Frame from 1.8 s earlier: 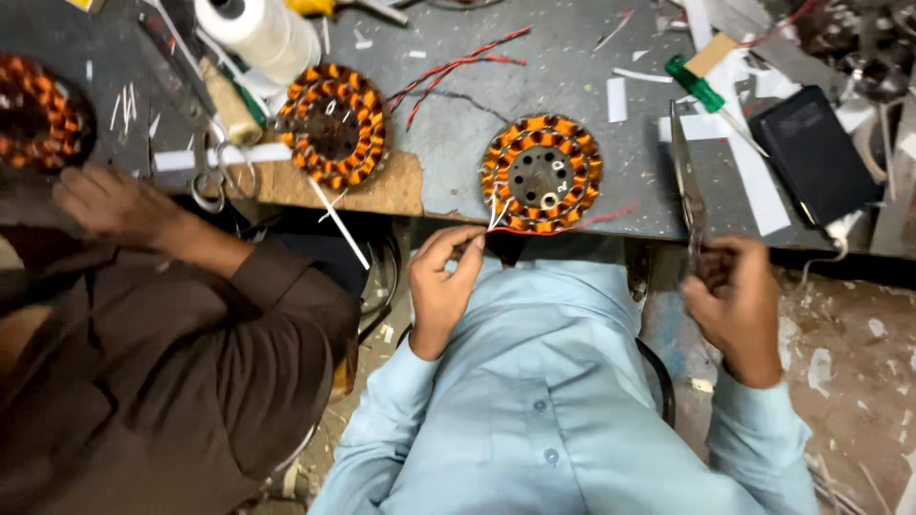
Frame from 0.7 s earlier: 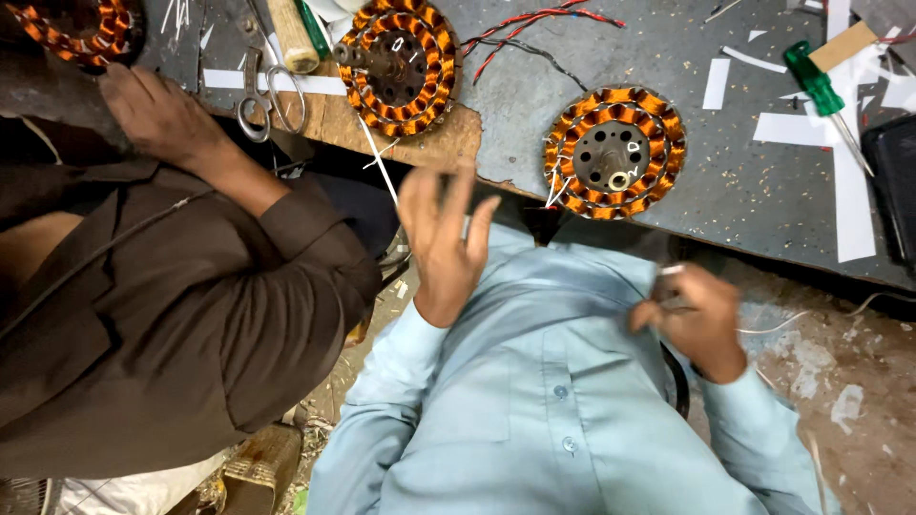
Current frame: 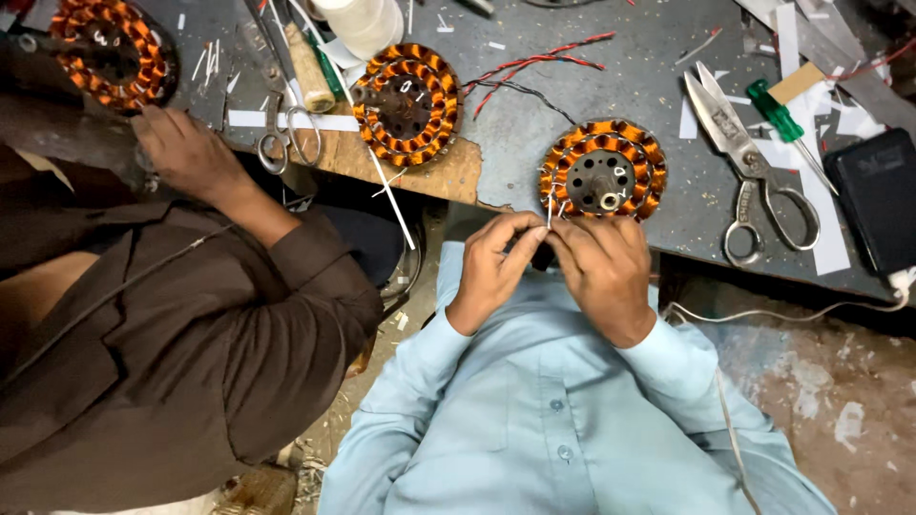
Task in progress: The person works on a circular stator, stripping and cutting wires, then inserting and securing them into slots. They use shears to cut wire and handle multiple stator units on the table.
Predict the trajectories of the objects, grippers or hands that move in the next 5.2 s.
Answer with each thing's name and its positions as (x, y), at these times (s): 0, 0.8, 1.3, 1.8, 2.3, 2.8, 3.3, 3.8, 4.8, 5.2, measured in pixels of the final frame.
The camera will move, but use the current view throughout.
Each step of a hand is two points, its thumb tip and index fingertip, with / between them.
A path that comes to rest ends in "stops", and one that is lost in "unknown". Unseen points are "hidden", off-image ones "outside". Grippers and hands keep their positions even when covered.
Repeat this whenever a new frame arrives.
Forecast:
large steel shears: (750, 163) (750, 163) (750, 163) (750, 163) (753, 216) (685, 166) (691, 147) (701, 141) (716, 133) (716, 133)
short red lead wire: (550, 233) (552, 233) (554, 254) (553, 232) stops
short black lead wire: (531, 93) (531, 93) (531, 93) (531, 93) (599, 24) (639, 78) (623, 84) (621, 73) (648, 245) (645, 214)
left hand: (540, 231)/(539, 221) (545, 229)/(539, 220) (551, 249)/(554, 233) (495, 162)/(517, 130) (594, 39)/(593, 26) (663, 92)/(671, 68) (638, 96)/(647, 73) (631, 84)/(643, 62) (600, 296)/(601, 280) (526, 188)/(535, 157)
right hand: (550, 238)/(558, 221) (558, 243)/(559, 220) (557, 256)/(550, 229) (721, 227)/(724, 214) (732, 274)/(764, 248) (643, 222)/(666, 199) (632, 215)/(703, 192) (661, 182)/(707, 195) (665, 218)/(662, 202) (674, 227)/(670, 230)

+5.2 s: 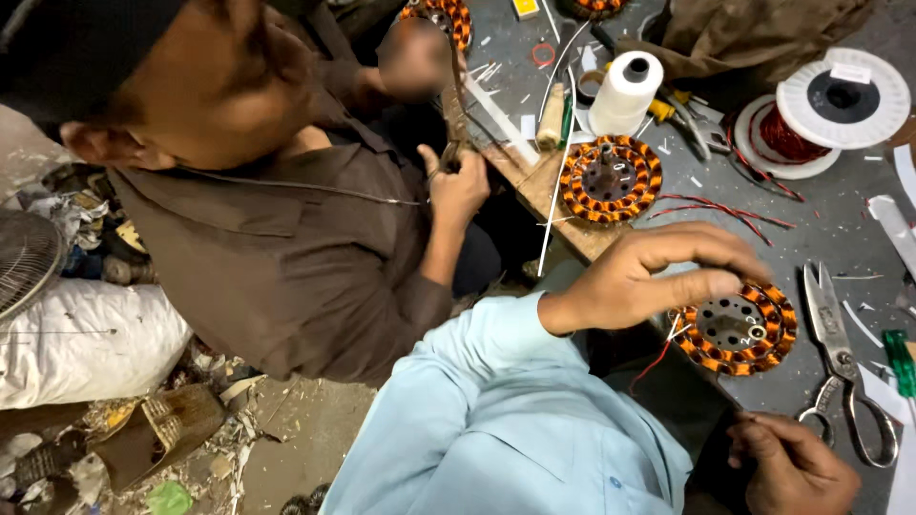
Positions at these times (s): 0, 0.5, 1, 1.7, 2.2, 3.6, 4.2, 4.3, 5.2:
copper-wound circular stator: (734, 323) (718, 315) (725, 323) (703, 345) stops
short black lead wire: (730, 401) (716, 426) (700, 454) (636, 424) (660, 397) (651, 377) (659, 378) (657, 382) (658, 390)
left hand: (726, 308)/(741, 293) (708, 318)/(749, 303) (727, 373)/(736, 330) (648, 381)/(678, 362) (653, 372)/(656, 362) (631, 373)/(634, 373) (649, 353)/(650, 347) (646, 370)/(647, 364) (635, 364)/(636, 362)
right hand: (750, 425)/(744, 427) (771, 426)/(762, 424) (717, 476)/(710, 465) (636, 435)/(636, 427) (657, 401)/(661, 392) (656, 376)/(658, 362) stops

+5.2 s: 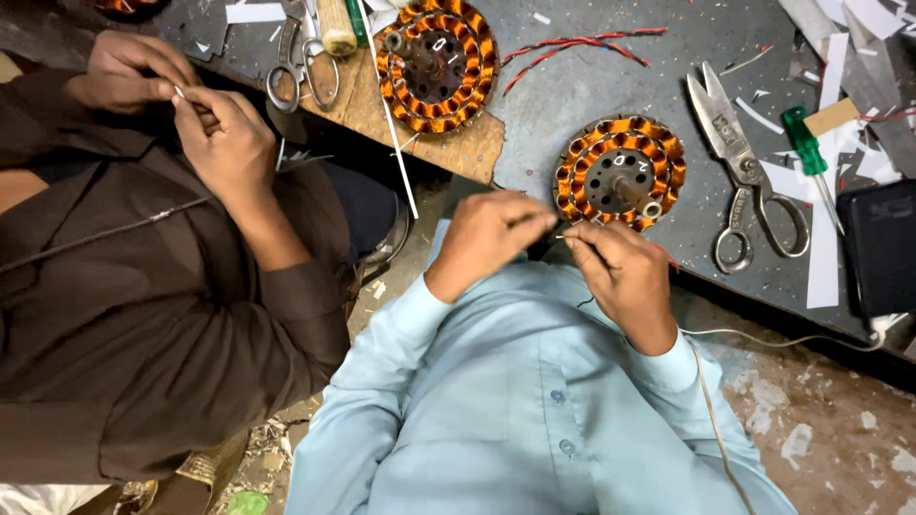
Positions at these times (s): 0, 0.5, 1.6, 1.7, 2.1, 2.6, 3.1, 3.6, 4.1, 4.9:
left hand: (548, 235)/(551, 228) (553, 236)/(554, 231) (554, 243)/(556, 235) (555, 239)/(556, 229) (561, 249)/(563, 240) (550, 241)/(554, 235) (554, 233)/(557, 224) (557, 246)/(559, 238) (560, 248)/(561, 236) (552, 236)/(555, 228)

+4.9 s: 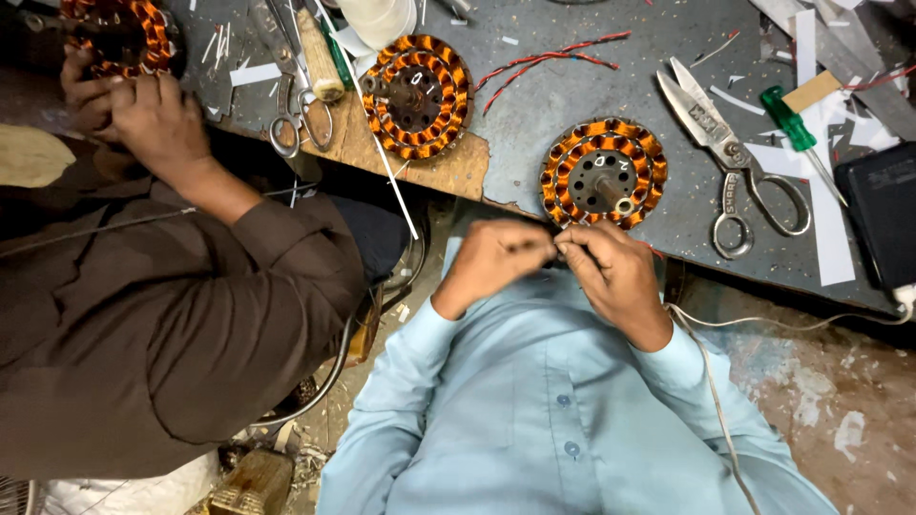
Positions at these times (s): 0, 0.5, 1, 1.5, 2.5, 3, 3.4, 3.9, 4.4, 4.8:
large steel shears: (733, 154) (733, 154) (719, 256) (604, 305) (748, 176) stops
short black lead wire: (560, 249) (551, 235) (535, 227) (532, 233) (544, 244) (561, 252) (560, 253) (562, 303) (557, 259) (562, 262)
left hand: (547, 240)/(550, 233) (545, 243)/(550, 226) (526, 232)/(526, 222) (531, 241)/(527, 229) (545, 249)/(548, 238) (548, 247)/(551, 235) (548, 250)/(546, 237) (549, 233)/(543, 245) (538, 233)/(558, 245) (562, 241)/(569, 242)
right hand: (566, 243)/(563, 235) (617, 274)/(618, 252) (699, 316)/(727, 291) (618, 363)/(628, 344) (714, 279)/(708, 251) (564, 251)/(571, 241) (563, 250)/(566, 240) (561, 250)/(565, 245) (563, 261)/(567, 250) (559, 260)/(566, 248)

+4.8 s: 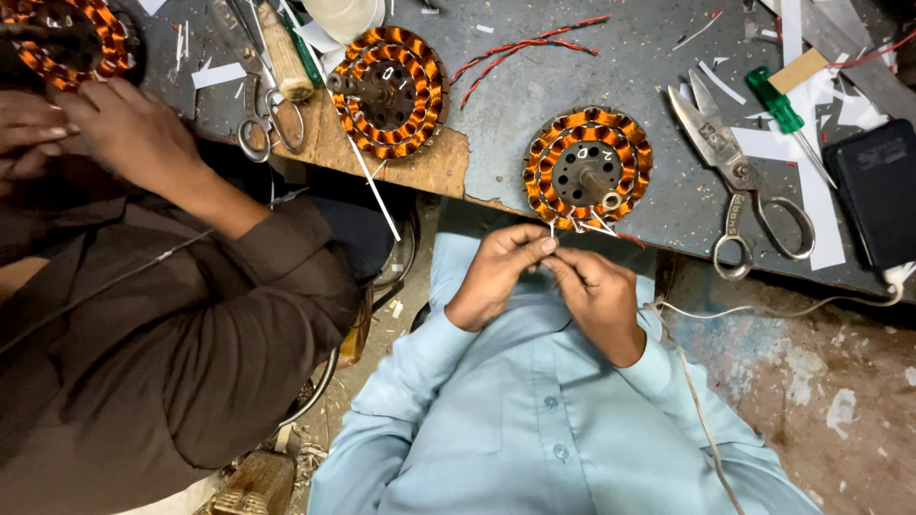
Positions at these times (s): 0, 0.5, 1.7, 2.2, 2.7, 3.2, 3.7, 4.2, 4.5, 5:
large steel shears: (739, 175) (739, 175) (739, 175) (739, 175) (771, 134) (701, 206) (716, 187) (669, 186) (685, 194) (668, 191)
thin dark lead wire: hidden (592, 5) outside (794, 206) (627, 127) (632, 116) (615, 132) (584, 136) (587, 139) (574, 145)
left hand: (550, 239)/(557, 239) (586, 28)/(591, 17) outside (745, 223)/(800, 160) (611, 164)/(624, 130) (637, 136)/(650, 110) (619, 148)/(639, 121) (588, 149)/(590, 133) (581, 151)/(588, 128) (570, 156)/(590, 142)
right hand: (548, 260)/(554, 247) (763, 221)/(757, 218) outside (818, 191)/(820, 198) (750, 205)/(778, 200) (669, 248)/(668, 229) (666, 219)/(717, 208) (641, 216)/(676, 219) (633, 267)/(690, 203) (616, 242)/(688, 216)

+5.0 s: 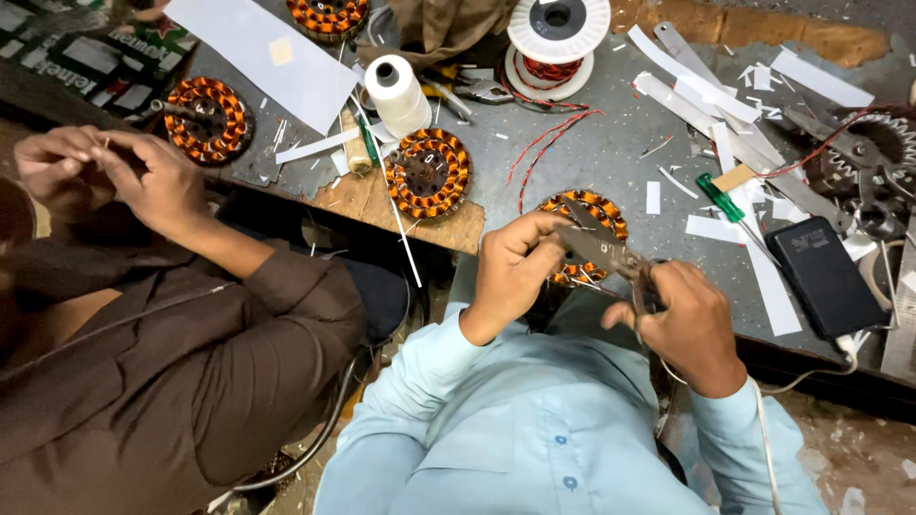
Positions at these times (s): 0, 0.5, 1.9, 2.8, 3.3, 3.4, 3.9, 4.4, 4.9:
large steel shears: (630, 265) (666, 287) (674, 229) stops
thin dark lead wire: (561, 232) (565, 233) (580, 327) (574, 326) (565, 332) (588, 340) (590, 343) (565, 302) (543, 305)
left hand: (558, 239)/(572, 231) (558, 239)/(563, 226) (570, 329)/(576, 313) (562, 328)/(563, 318) (552, 336)/(552, 322) (539, 328)/(538, 314) (551, 313)/(550, 305) (534, 300)/(536, 287) (534, 306)/(538, 298)
right hand: (600, 315)/(653, 294) (671, 262)/(688, 275) (585, 340)/(587, 331) (576, 333)/(584, 315) (574, 340)/(578, 323) (582, 338)/(586, 328) (585, 346)/(585, 337) (571, 308)/(569, 299) (555, 298)/(552, 288)

